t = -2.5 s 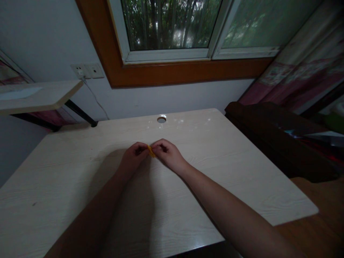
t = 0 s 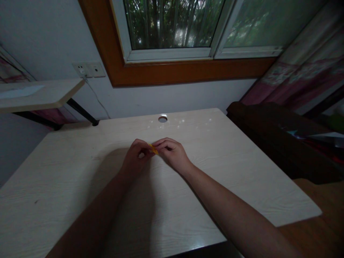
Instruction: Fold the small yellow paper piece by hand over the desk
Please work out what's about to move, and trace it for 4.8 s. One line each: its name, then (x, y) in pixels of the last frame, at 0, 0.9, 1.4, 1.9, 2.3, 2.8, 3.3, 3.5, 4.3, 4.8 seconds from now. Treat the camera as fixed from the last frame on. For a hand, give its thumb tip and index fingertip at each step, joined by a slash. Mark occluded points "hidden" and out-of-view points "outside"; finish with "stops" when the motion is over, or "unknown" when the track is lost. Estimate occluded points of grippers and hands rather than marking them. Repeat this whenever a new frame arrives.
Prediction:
left hand: (154, 153)/(152, 150) (150, 150)/(148, 150) (150, 149)/(150, 147) (153, 152)/(152, 149) (150, 149)/(150, 147) (150, 148)/(149, 148) (151, 149)/(150, 150) (149, 147)/(148, 149) (146, 145)/(148, 148) (148, 148)/(149, 149)
right hand: (158, 149)/(156, 151) (155, 150)/(155, 148) (156, 148)/(155, 148) (155, 149)/(156, 149) (155, 149)/(154, 146) (154, 150)/(155, 147) (152, 153)/(152, 154) (152, 154)/(151, 155) (152, 151)/(150, 156) (152, 151)/(152, 157)

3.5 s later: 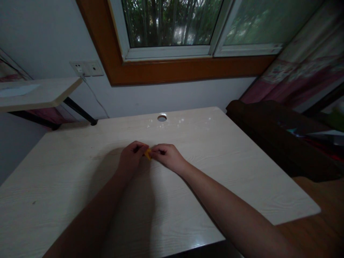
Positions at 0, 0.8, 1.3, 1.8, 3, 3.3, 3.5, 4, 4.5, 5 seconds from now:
small yellow paper piece: (148, 153) (148, 150) (149, 148) (150, 151) (153, 151) (153, 151) (152, 149) (150, 148) (150, 149) (152, 147)
left hand: (147, 147)/(147, 148) (145, 145)/(147, 147) (147, 147)/(148, 149) (148, 148)/(149, 152) (152, 152)/(152, 156) (151, 151)/(152, 155) (151, 149)/(151, 154) (149, 146)/(149, 153) (149, 148)/(151, 152) (151, 149)/(152, 154)
right hand: (151, 154)/(150, 155) (151, 150)/(149, 155) (151, 150)/(151, 156) (153, 149)/(151, 150) (155, 145)/(154, 148) (156, 145)/(156, 146) (156, 146)/(156, 140) (154, 149)/(153, 144) (153, 151)/(151, 149) (155, 149)/(153, 149)

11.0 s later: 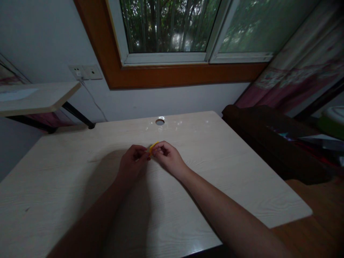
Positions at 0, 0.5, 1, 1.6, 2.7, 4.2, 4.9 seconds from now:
left hand: (148, 154)/(145, 150) (150, 155)/(146, 149) (148, 154)/(145, 148) (150, 155)/(146, 148) (151, 156)/(150, 156) stops
right hand: (153, 152)/(153, 150) (153, 151)/(153, 150) (154, 151)/(154, 148) (154, 151)/(156, 148) (155, 153)/(150, 152) (152, 152)/(155, 143) (154, 148)/(159, 142)

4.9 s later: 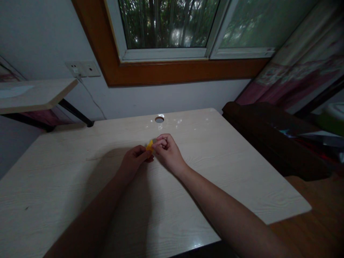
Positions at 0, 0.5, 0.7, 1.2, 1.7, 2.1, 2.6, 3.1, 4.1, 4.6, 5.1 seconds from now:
right hand: (154, 146)/(158, 140) (151, 148)/(154, 139) (153, 147)/(155, 139) (153, 147)/(156, 138) (154, 147)/(157, 137) (157, 143)/(157, 137) (154, 146)/(157, 136) (154, 146)/(159, 136) (152, 150)/(151, 146) (151, 150)/(150, 148) (152, 151)/(150, 150)

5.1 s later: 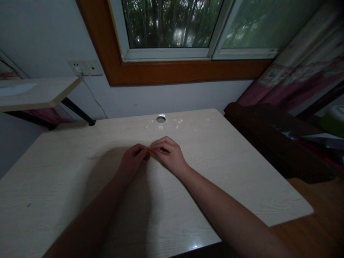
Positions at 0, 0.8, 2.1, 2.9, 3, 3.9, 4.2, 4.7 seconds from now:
left hand: (147, 150)/(148, 153) (148, 152)/(147, 151) (148, 152)/(149, 151) (149, 149)/(146, 146) (148, 149)/(146, 145) (150, 151)/(151, 151) stops

